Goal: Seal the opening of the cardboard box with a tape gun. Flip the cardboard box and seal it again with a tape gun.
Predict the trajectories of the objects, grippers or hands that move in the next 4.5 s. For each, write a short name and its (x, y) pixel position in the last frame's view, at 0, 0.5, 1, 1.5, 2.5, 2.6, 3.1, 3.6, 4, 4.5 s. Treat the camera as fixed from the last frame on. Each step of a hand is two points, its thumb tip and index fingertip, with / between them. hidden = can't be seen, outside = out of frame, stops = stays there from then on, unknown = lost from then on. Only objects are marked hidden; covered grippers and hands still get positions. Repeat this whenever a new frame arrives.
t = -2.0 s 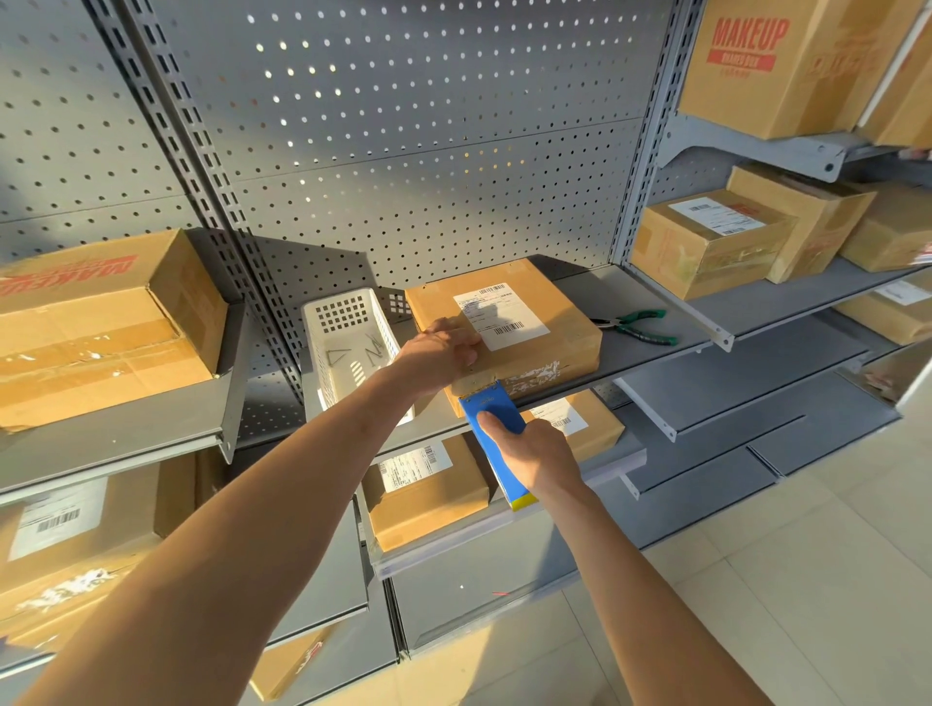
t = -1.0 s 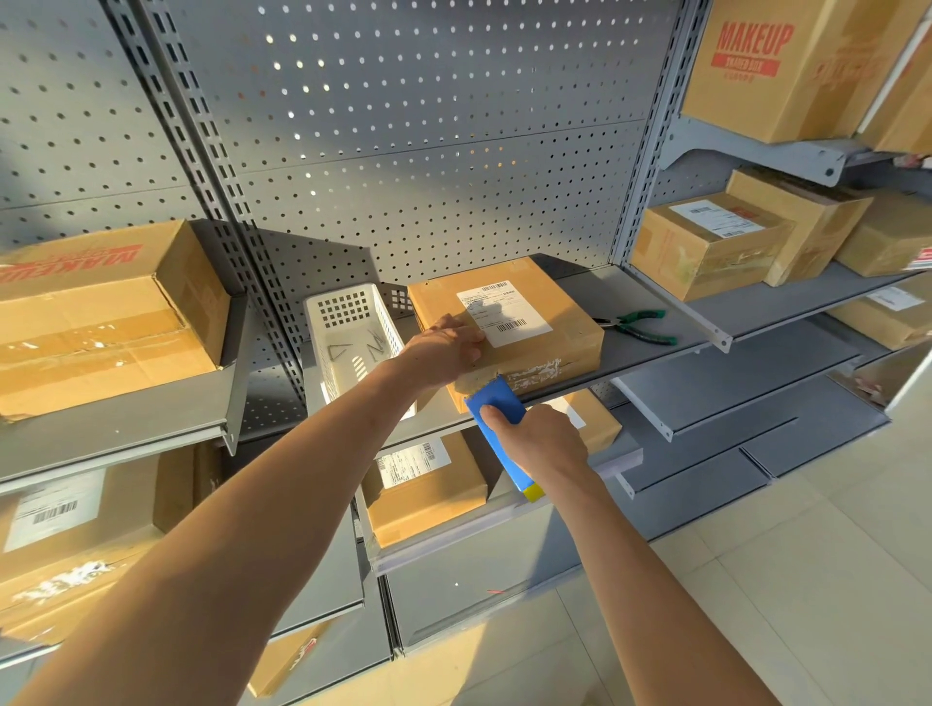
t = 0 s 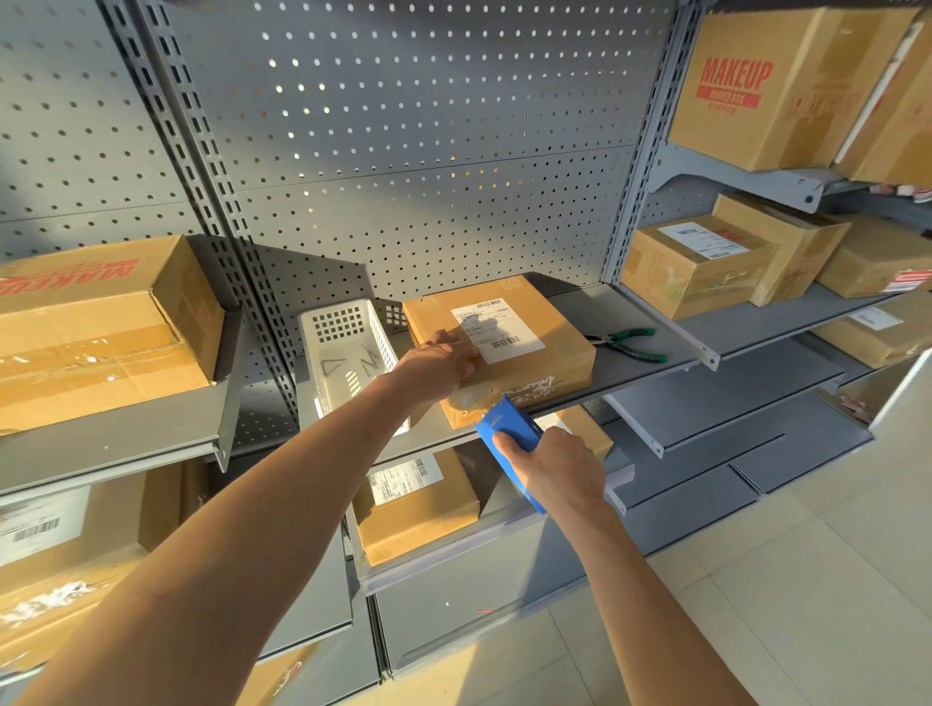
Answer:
blue tape gun: (517, 448) (551, 396) (603, 304) (626, 250) (611, 286) (611, 289) (609, 288) (644, 274) stops
left hand: (465, 368)/(474, 354) (459, 370)/(466, 358) (464, 350)/(464, 338) (480, 337)/(464, 337) (483, 339)/(466, 342) (481, 340)/(466, 343) (486, 337)/(469, 344) (465, 334)/(456, 335) (455, 341)/(425, 349) (456, 335)/(431, 350)
right hand: (498, 427)/(536, 457) (529, 381)/(567, 413) (556, 304)/(588, 330) (583, 263)/(609, 271) (591, 309)/(599, 294) (590, 312)/(596, 293) (596, 308)/(599, 290) (568, 273)/(570, 269) (549, 300)/(558, 314) (548, 292)/(548, 310)

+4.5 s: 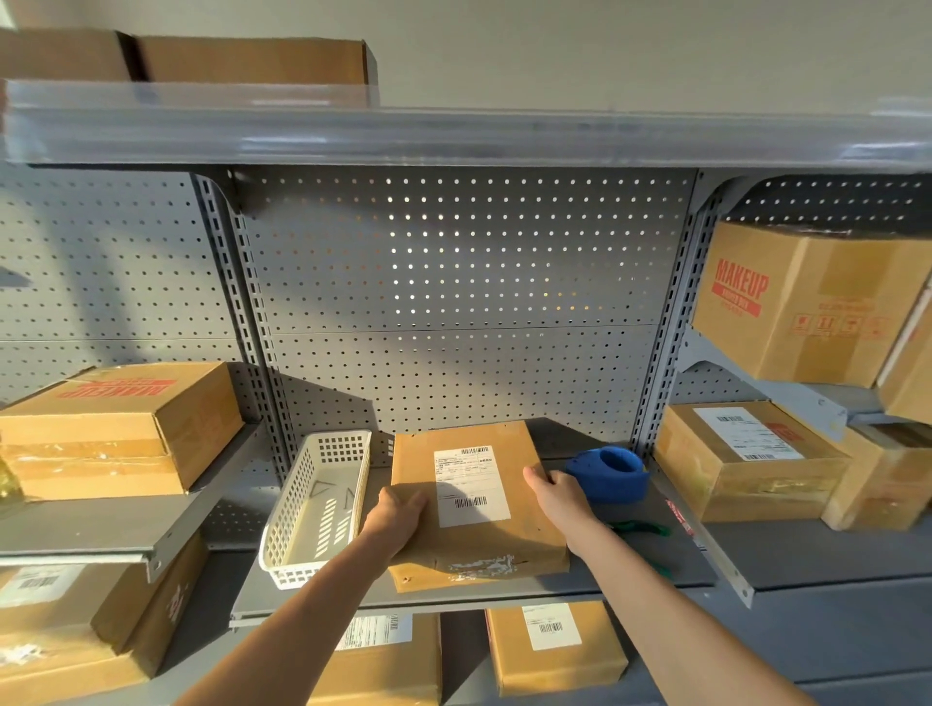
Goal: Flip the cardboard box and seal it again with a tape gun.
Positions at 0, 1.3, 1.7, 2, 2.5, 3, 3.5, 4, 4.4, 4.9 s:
flat cardboard box with white shipping label: (475, 504) (479, 409) (471, 401) (457, 404) (462, 425) (483, 415) (463, 398) (459, 399) (464, 403) (468, 431)
left hand: (420, 490)/(399, 498) (406, 425)/(354, 425) (447, 438)/(402, 419) (407, 416)/(384, 391) (405, 400)/(405, 370) (387, 398)/(375, 378) (400, 419)/(379, 388) (387, 397)/(379, 370) (389, 392)/(388, 373) (390, 420)/(394, 405)
right hand: (528, 464)/(533, 482) (549, 419)/(557, 427) (522, 437)/(532, 448) (549, 432)/(569, 434) (557, 366)/(571, 357) (578, 374)/(584, 370) (550, 413)/(559, 420) (557, 392)/(541, 393) (543, 392)/(534, 382) (543, 413)/(535, 407)

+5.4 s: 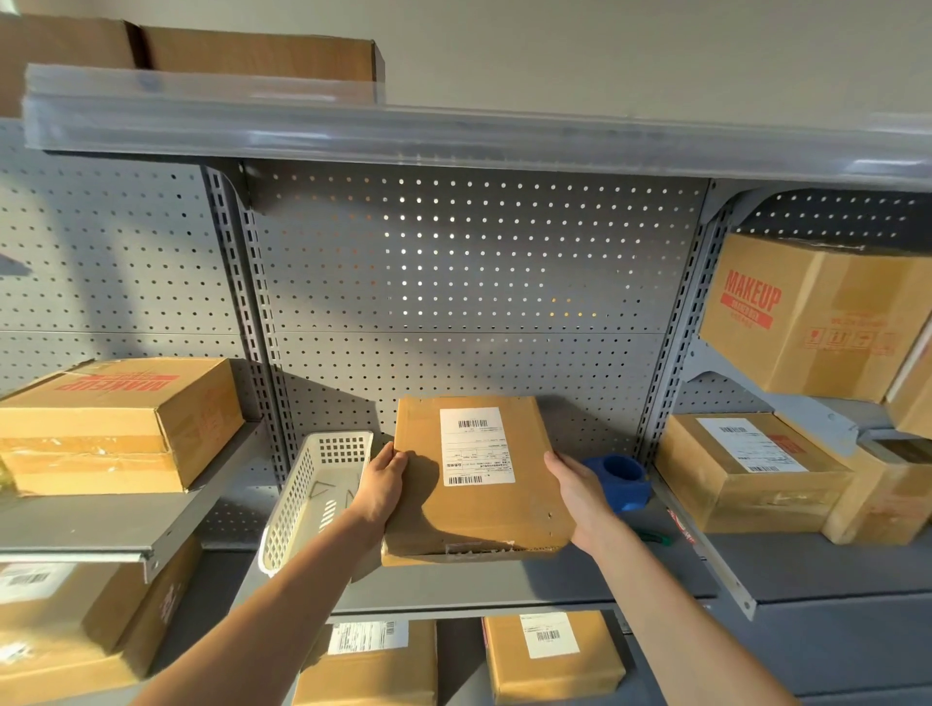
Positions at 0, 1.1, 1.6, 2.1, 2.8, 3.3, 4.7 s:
flat cardboard box with white shipping label: (475, 477) (478, 510) stops
blue tape gun: (616, 483) (616, 483) (616, 483) (604, 481) (601, 478) (604, 456) (546, 453)
left hand: (403, 456)/(419, 456) (413, 482)/(420, 487) (415, 484)/(423, 489) (417, 485)/(422, 488) (420, 481)/(408, 483) (417, 471)/(406, 467) (503, 409)/(508, 411)
right hand: (548, 454)/(536, 459) (548, 481)/(537, 489) (544, 481)/(539, 489) (611, 466)/(607, 456) (589, 504)/(609, 481) (588, 474)/(614, 463) (531, 472)/(563, 458)

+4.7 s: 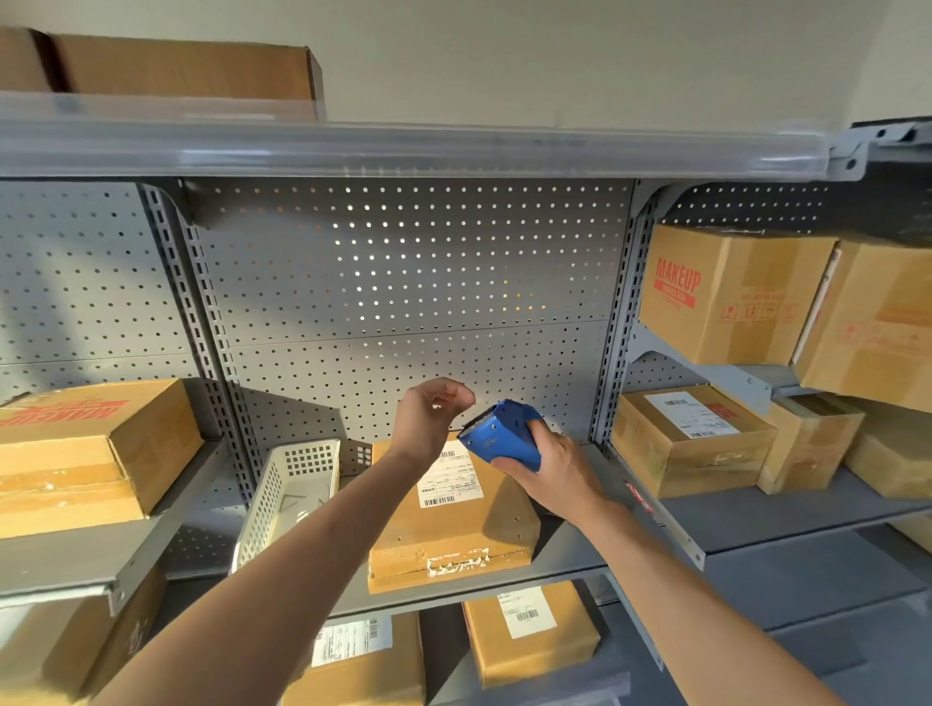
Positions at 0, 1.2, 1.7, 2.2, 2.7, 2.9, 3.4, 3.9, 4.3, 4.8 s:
blue tape gun: (505, 437) (532, 543) (543, 564) (553, 617) (553, 616) (552, 617) (550, 620) stops
left hand: (464, 401)/(469, 403) (498, 479)/(506, 482) (512, 485)/(516, 486) (510, 489)/(510, 485) (513, 491)/(509, 487) (513, 492)/(510, 488) (518, 498)/(507, 495) (511, 493)/(502, 493) stops
right hand: (495, 458)/(524, 442) (525, 539)/(557, 566) (536, 558)/(563, 600) (543, 595)/(555, 641) (543, 592)/(550, 633) (543, 592)/(550, 633) (540, 594)/(556, 645) (540, 593)/(555, 639) (542, 596)/(559, 639) (537, 599)/(561, 651)

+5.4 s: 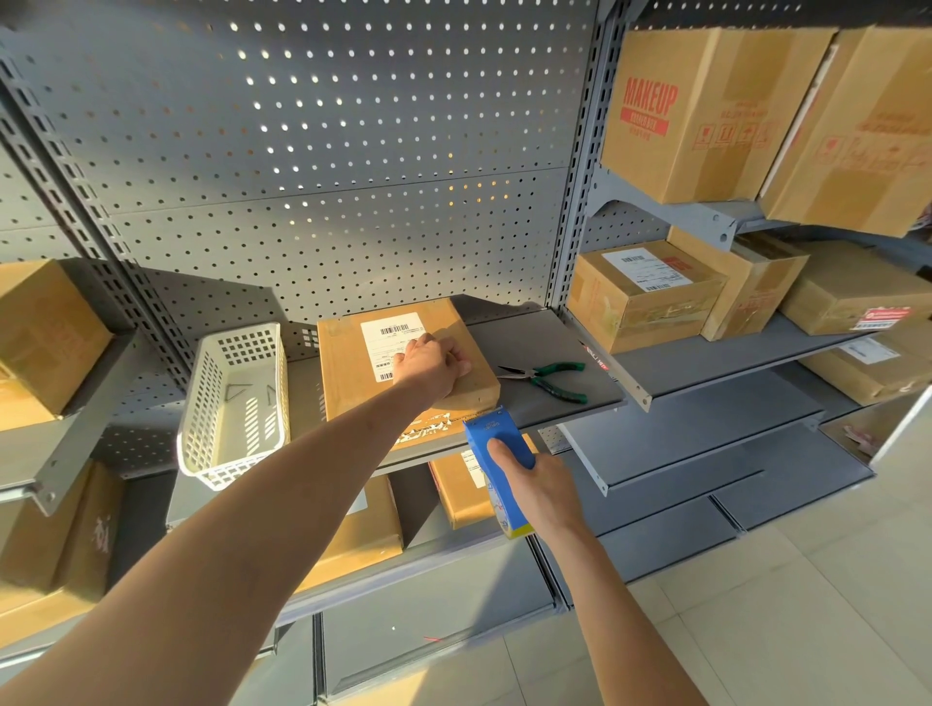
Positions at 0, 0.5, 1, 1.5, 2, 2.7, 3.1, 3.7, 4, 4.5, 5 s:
right hand: (492, 440)/(516, 484) (489, 433)/(516, 480) (487, 428)/(511, 474) (485, 422)/(510, 467) (485, 411)/(511, 443) (483, 407)/(517, 428) (486, 405)/(519, 425) (485, 409)/(521, 428) (488, 412)/(525, 432) (501, 426)/(534, 448) (507, 432)/(540, 458)

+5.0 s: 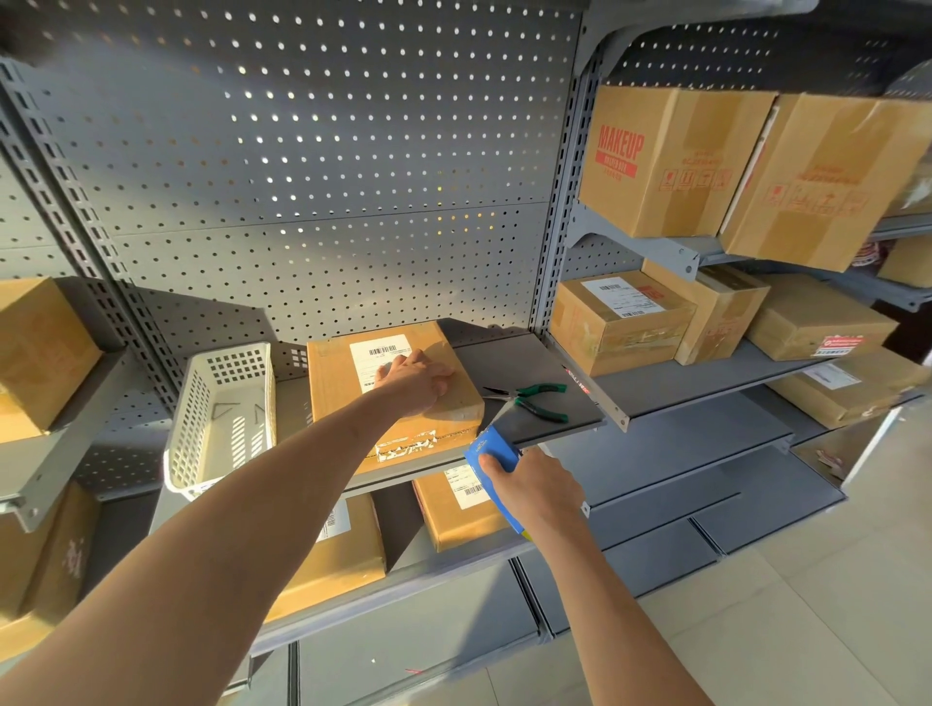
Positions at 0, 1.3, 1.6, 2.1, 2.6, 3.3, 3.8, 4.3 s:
blue tape gun: (501, 475) (404, 413) (361, 405) (330, 404) (317, 409) (333, 410) (346, 419) (368, 450)
left hand: (441, 380)/(452, 368) (374, 361)/(382, 369) (336, 366)/(342, 369) (306, 342)/(314, 363) (283, 325)/(299, 364) (296, 371)/(304, 368) (322, 369)/(323, 366) (304, 366)/(305, 361)
right hand: (491, 450)/(522, 476) (391, 420)/(420, 424) (352, 417)/(385, 410) (323, 417)/(359, 401) (309, 424)/(348, 402) (323, 417)/(366, 418) (336, 426)/(377, 427) (361, 458)/(398, 463)

